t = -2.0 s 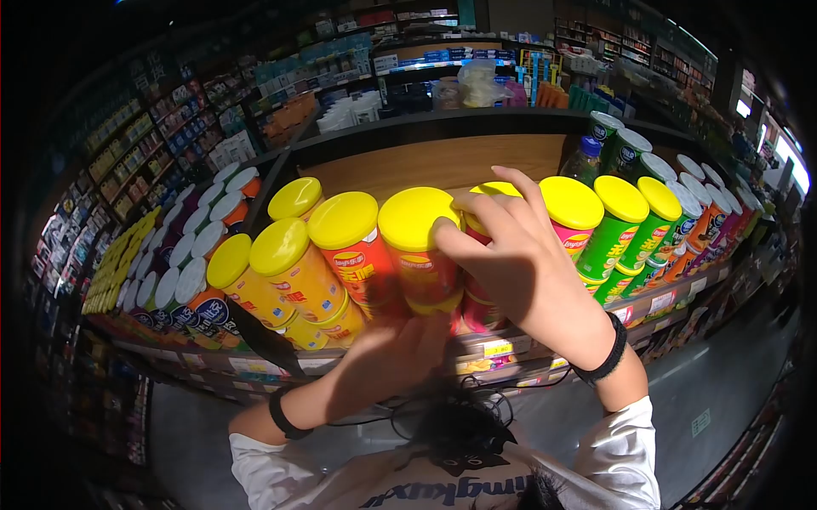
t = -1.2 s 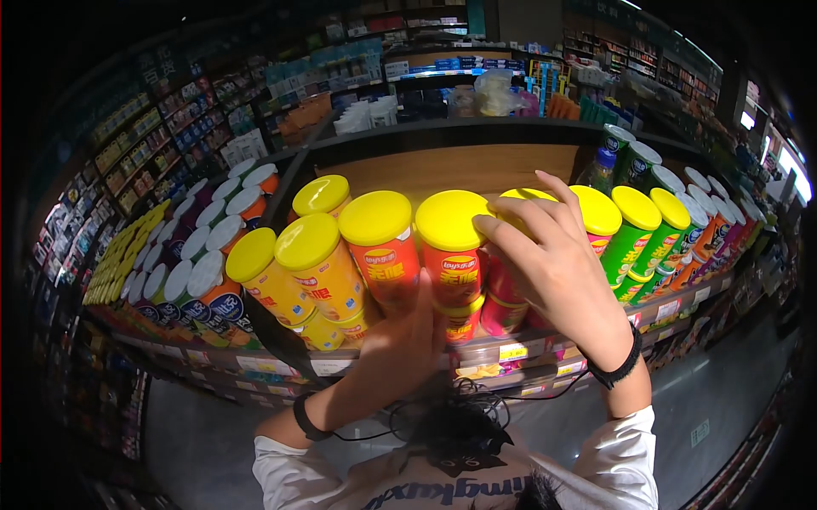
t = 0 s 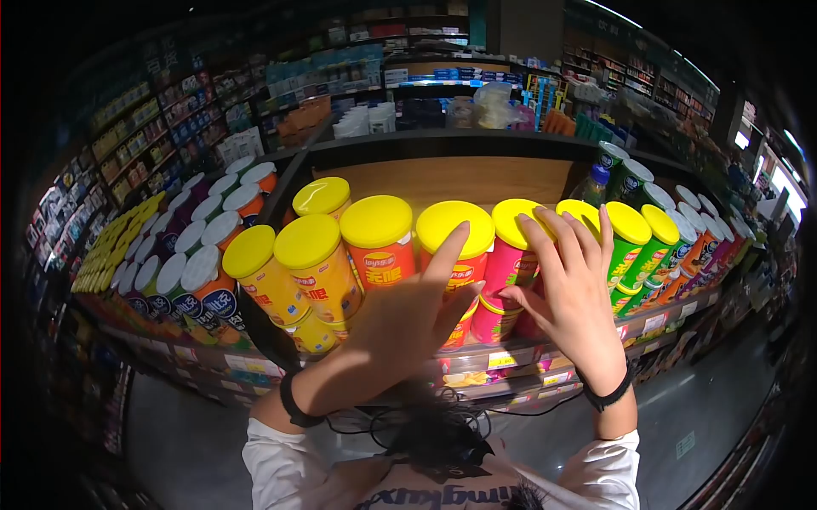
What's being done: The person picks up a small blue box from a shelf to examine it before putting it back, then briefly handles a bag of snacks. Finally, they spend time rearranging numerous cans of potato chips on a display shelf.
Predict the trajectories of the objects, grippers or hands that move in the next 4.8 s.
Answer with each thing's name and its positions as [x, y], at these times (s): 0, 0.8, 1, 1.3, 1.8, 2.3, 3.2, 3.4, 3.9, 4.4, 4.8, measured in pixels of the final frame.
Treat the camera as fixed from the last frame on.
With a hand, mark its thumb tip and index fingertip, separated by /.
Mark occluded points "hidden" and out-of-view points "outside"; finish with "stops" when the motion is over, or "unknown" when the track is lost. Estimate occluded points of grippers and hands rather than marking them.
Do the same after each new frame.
red Lay's chip can with yellow lid: [382, 249] [382, 249] [382, 249] [382, 249] [383, 252] [385, 253] [384, 266] stops
left hand: [467, 296]/[452, 236] [389, 361]/[354, 313] [404, 368]/[367, 316] [400, 366]/[367, 319] [346, 351]/[374, 317] [350, 351]/[381, 319] [357, 372]/[376, 337] [364, 375]/[381, 336] [377, 376]/[395, 333] [386, 376]/[401, 333] [378, 370]/[394, 330]
right hand: [519, 289]/[528, 222] [555, 330]/[560, 308] [443, 383]/[435, 359] [413, 377]/[409, 331] [413, 352]/[402, 313] [416, 353]/[400, 315] [420, 368]/[404, 330] [425, 364]/[406, 328] [427, 359]/[408, 326] [426, 364]/[426, 336] [392, 299]/[373, 246]

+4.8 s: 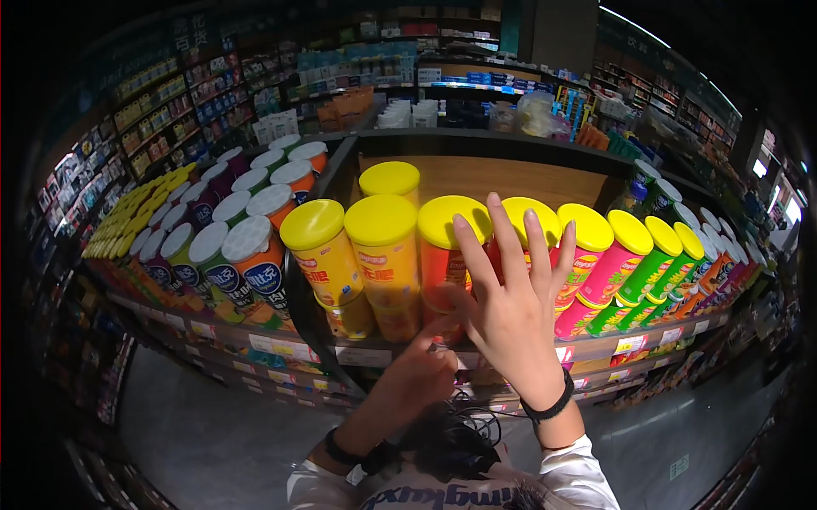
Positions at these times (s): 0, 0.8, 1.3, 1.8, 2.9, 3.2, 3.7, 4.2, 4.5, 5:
yellow Lay's chip can: [350, 317] [350, 317] [350, 317] [350, 317] [350, 317] [343, 319] [339, 318] [336, 320] [323, 328] [328, 322]
left hand: [438, 356]/[449, 318] [441, 377]/[454, 330] [405, 363]/[406, 334] [326, 303]/[294, 281] [314, 258]/[279, 204] [306, 259]/[272, 209] [317, 262]/[302, 224] [303, 256]/[305, 228] [290, 264]/[299, 234] [286, 270]/[294, 236]
right hand: [467, 284]/[463, 230] [524, 258]/[526, 216] [536, 259]/[528, 231] [538, 338]/[535, 315] [371, 376]/[363, 345] [336, 363]/[336, 321] [341, 350]/[337, 310] [348, 350]/[343, 310] [338, 374]/[328, 327] [361, 435]/[341, 419]

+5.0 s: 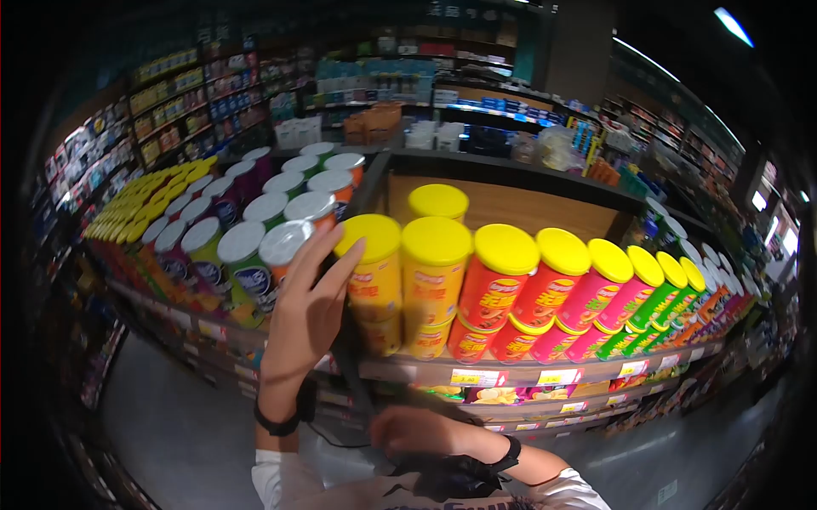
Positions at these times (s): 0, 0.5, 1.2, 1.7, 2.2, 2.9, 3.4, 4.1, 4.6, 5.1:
purple chip can with silver lid: hidden hidden [726, 268] [726, 268] [726, 268] [726, 268] [726, 268] [741, 278] [733, 299] [734, 299]
left hand: [336, 280]/[354, 247] [437, 415]/[453, 413] [629, 442]/[640, 439] [655, 440]/[663, 435] [641, 447]/[645, 443] [664, 412]/[671, 406] [740, 331]/[750, 318] [735, 312]/[748, 294] [753, 290]/[752, 273] [720, 271]/[709, 248]
right hand: [390, 448]/[369, 432] [549, 430]/[544, 410] [632, 470]/[634, 456] [631, 496]/[634, 489] [629, 492]/[633, 483] [742, 365]/[741, 354] [735, 273]/[727, 253] [753, 270]/[744, 255] [745, 293]/[736, 276] [746, 296]/[737, 279]

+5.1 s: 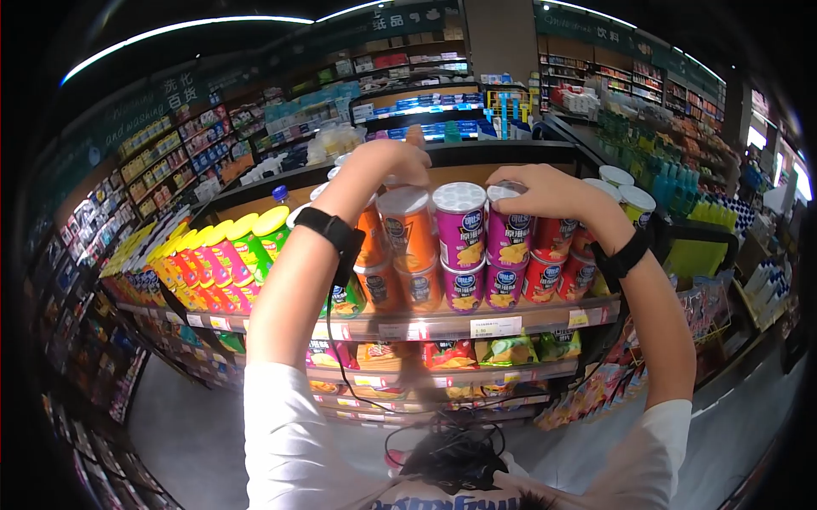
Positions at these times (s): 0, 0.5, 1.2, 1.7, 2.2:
left hand: [427, 188]/[425, 166] [439, 177]/[408, 171] [285, 475]/[271, 464] [298, 507]/[291, 499] [357, 508]/[352, 490]
right hand: [500, 207]/[495, 186] [497, 208]/[492, 184] [490, 361]/[479, 344] [390, 476]/[386, 464] outside

